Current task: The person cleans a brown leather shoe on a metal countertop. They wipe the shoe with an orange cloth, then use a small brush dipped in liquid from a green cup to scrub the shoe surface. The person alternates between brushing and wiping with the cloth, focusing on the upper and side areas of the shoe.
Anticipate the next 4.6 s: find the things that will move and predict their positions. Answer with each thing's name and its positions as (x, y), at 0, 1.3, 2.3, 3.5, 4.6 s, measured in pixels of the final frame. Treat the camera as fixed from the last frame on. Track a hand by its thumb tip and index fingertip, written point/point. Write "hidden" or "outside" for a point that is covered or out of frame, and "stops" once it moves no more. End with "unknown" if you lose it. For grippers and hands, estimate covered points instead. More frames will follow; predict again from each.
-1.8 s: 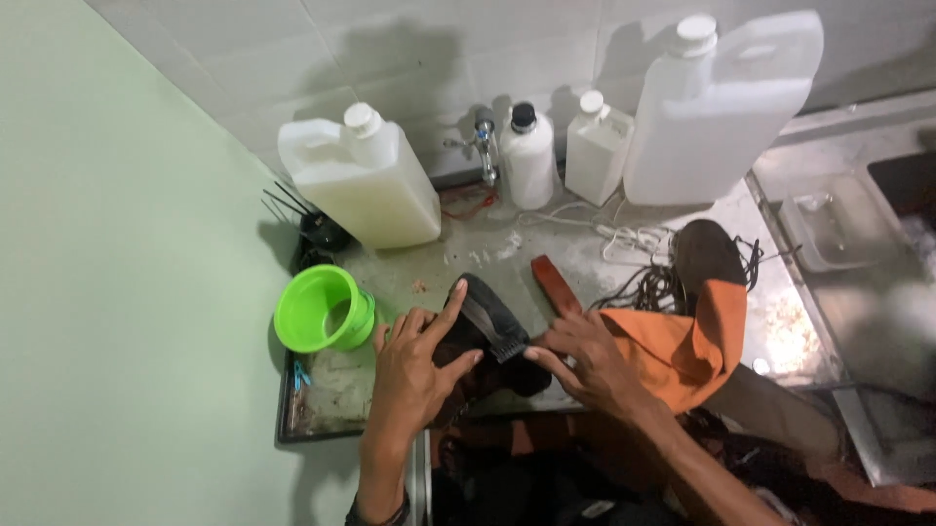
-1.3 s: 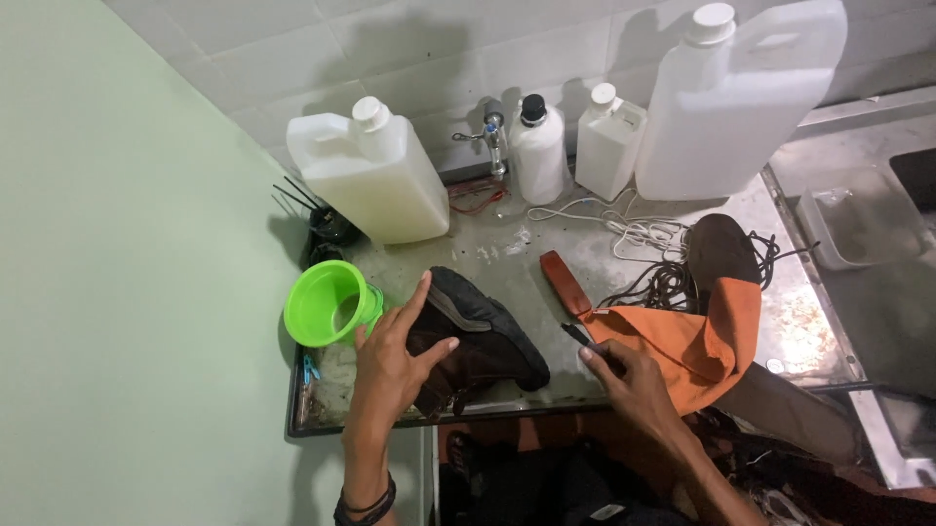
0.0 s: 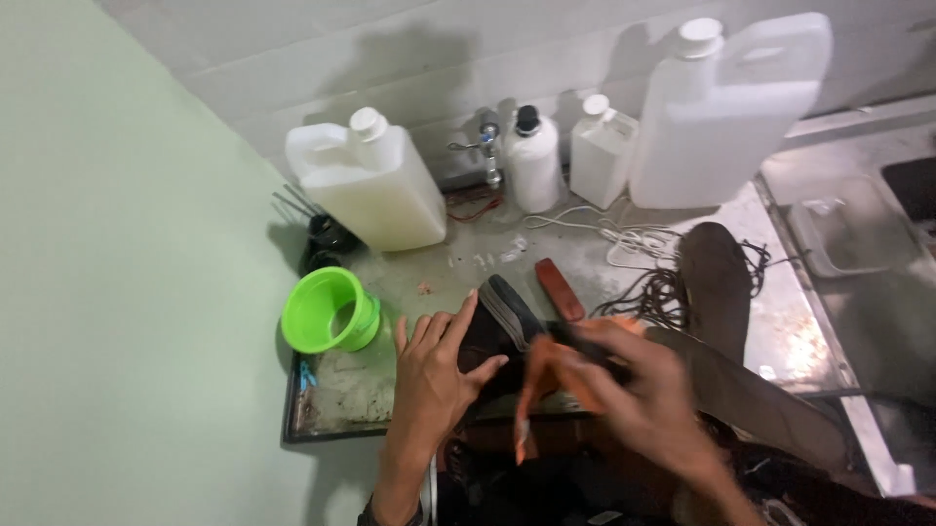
brown leather shoe with black sole: (499, 336) (516, 333) (488, 329) (513, 335) (437, 353)
small black brush: (588, 351) (602, 355) (561, 338) (556, 345) (819, 334)
orange cloth: (563, 377) (552, 354) (555, 366) (559, 329) (698, 337)
left hand: (506, 361)/(474, 295) (515, 353)/(495, 295) (490, 334)/(458, 287) (518, 356)/(514, 297) (410, 357)/(377, 301)
right hand: (567, 362)/(561, 334) (569, 324)/(576, 314) (547, 339)/(541, 330) (544, 316)/(543, 311) (791, 344)/(818, 322)

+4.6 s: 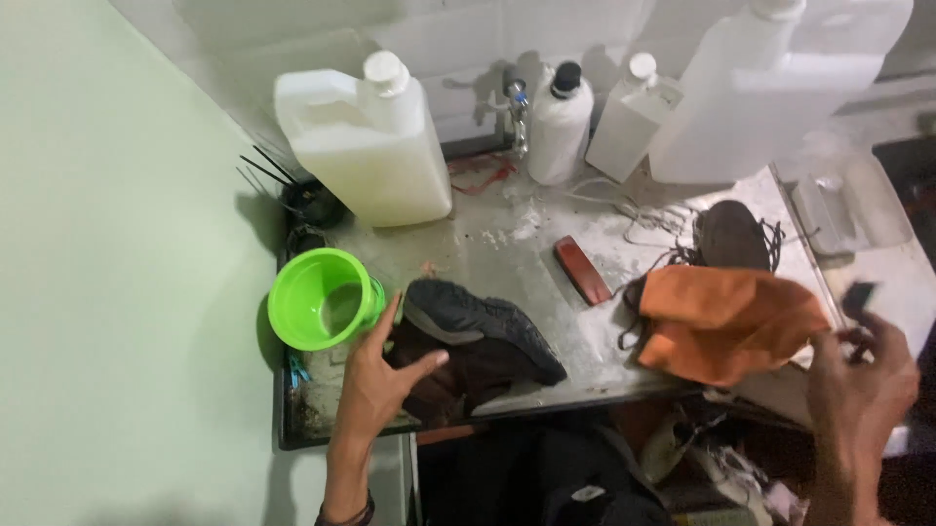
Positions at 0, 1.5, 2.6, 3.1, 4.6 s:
brown leather shoe with black sole: (471, 348) (555, 358) (551, 364) (553, 370) (560, 367)
small black brush: (858, 324) (599, 298) (597, 347) (597, 352) (603, 325)
left hand: (443, 354)/(396, 289) (543, 397)/(501, 365) (543, 409)/(518, 366) (545, 415)/(519, 368) (543, 405)/(530, 373)
right hand: (831, 334)/(856, 312) (580, 296)/(586, 299) (576, 381)/(557, 368) (575, 385)/(555, 371) (583, 360)/(561, 340)

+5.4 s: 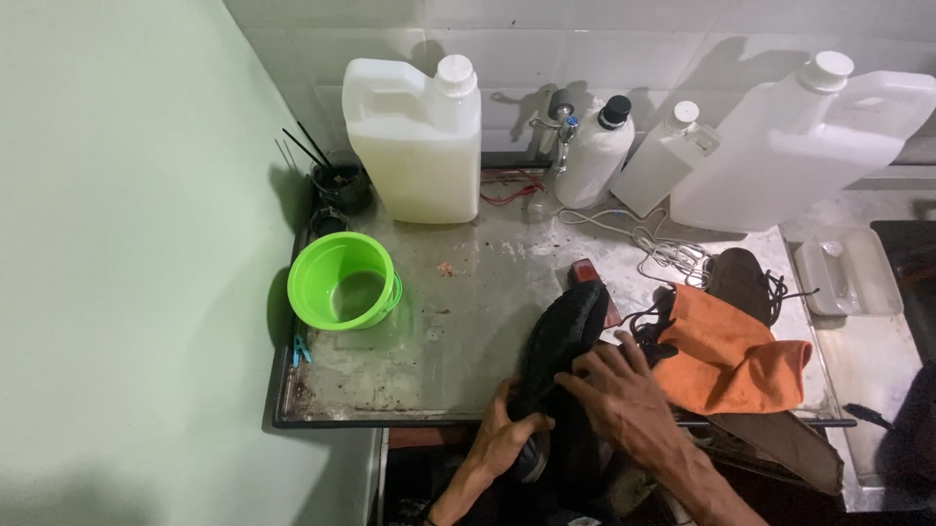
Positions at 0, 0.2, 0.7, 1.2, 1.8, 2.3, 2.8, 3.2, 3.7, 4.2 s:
small black brush: (608, 365) (651, 319) (648, 319) (626, 341) (653, 319) (633, 333) (615, 347) (639, 329) (611, 347) (619, 344)
left hand: (550, 416)/(533, 377) (548, 415)/(532, 376) (549, 416)/(524, 376) (549, 421)/(538, 382) (547, 415)/(504, 385) (548, 420)/(525, 382) stops
right hand: (585, 392)/(559, 373) (611, 340)/(600, 327) (593, 358)/(597, 331) (593, 364)/(580, 353) (623, 330)/(616, 316) (599, 354)/(587, 347) (583, 364)/(569, 356) (607, 343)/(597, 329) (583, 366)/(570, 353) (598, 358)/(576, 343)

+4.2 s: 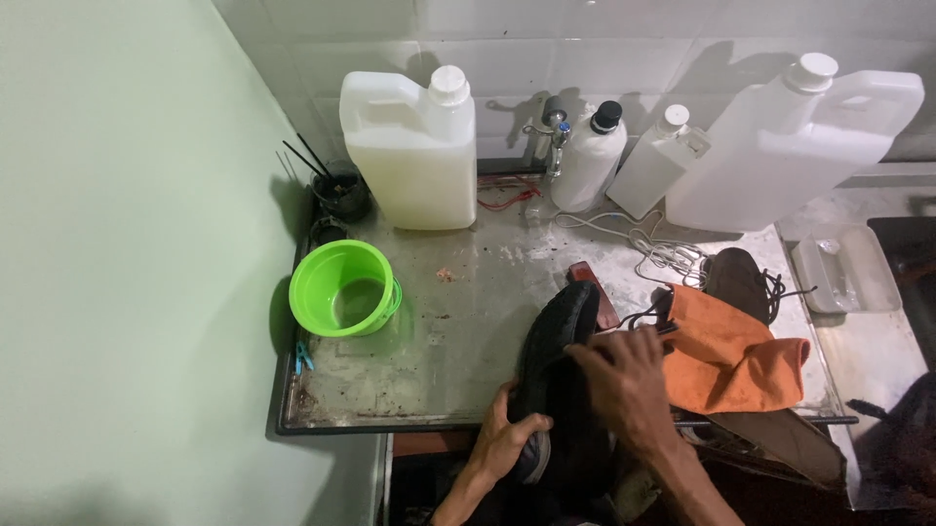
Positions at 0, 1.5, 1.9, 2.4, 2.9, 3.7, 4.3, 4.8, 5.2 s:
brown leather shoe with black sole: (560, 384) (563, 390) (561, 391) (559, 392) (559, 390) (559, 387) (557, 388) (558, 344) (555, 341)
small black brush: (614, 343) (626, 350) (629, 341) (605, 371) (609, 362) (629, 341) (567, 317) (355, 262) (353, 268)
left hand: (546, 419)/(525, 382) (549, 424)/(510, 389) (548, 423)/(530, 383) (551, 425)/(535, 383) (548, 425)/(531, 385) (546, 418)/(502, 391) (545, 415)/(532, 384) (531, 413)/(523, 359) (531, 399)/(518, 363)
right hand: (594, 358)/(572, 344) (604, 363)/(586, 347) (604, 360)/(581, 345) (570, 387)/(554, 377) (588, 373)/(568, 361) (590, 352)/(585, 342) (550, 311)/(543, 340) (343, 294)/(340, 299) (345, 297)/(332, 296)

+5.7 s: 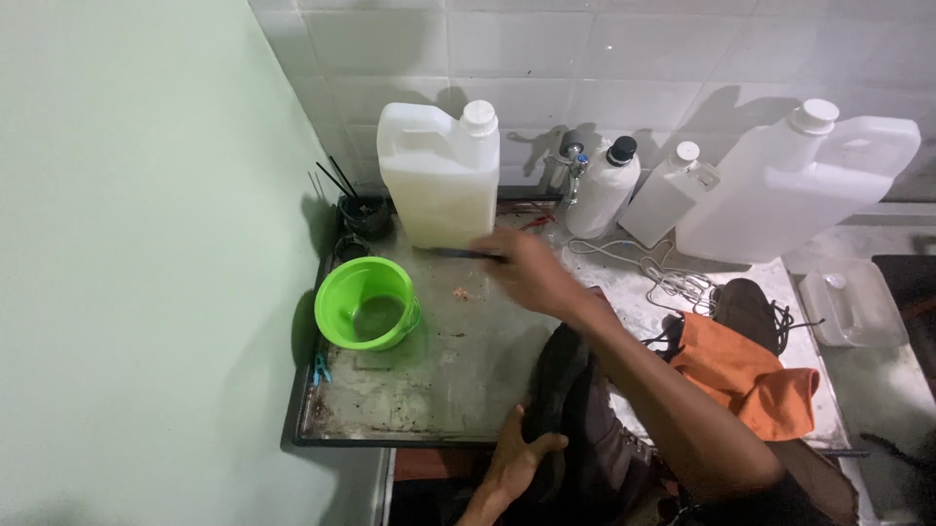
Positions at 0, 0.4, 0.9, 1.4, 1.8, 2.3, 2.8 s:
brown leather shoe with black sole: (576, 412) (578, 405) (574, 401) (570, 400) (572, 386) (567, 345) (562, 405)
small black brush: (480, 256) (666, 349) (633, 357) (623, 372) (392, 297) (375, 287) (358, 294)
left hand: (562, 432)/(524, 399) (563, 432)/(544, 396) (559, 429)/(542, 395) (560, 431)/(555, 409) (561, 437)/(518, 407) (538, 431)/(548, 429) (556, 432)/(520, 402)
right hand: (485, 263)/(460, 249) (632, 366)/(619, 349) (609, 375)/(595, 364) (598, 393)/(577, 378) (392, 312)/(388, 310) (371, 303)/(367, 316) (363, 295)/(357, 282)

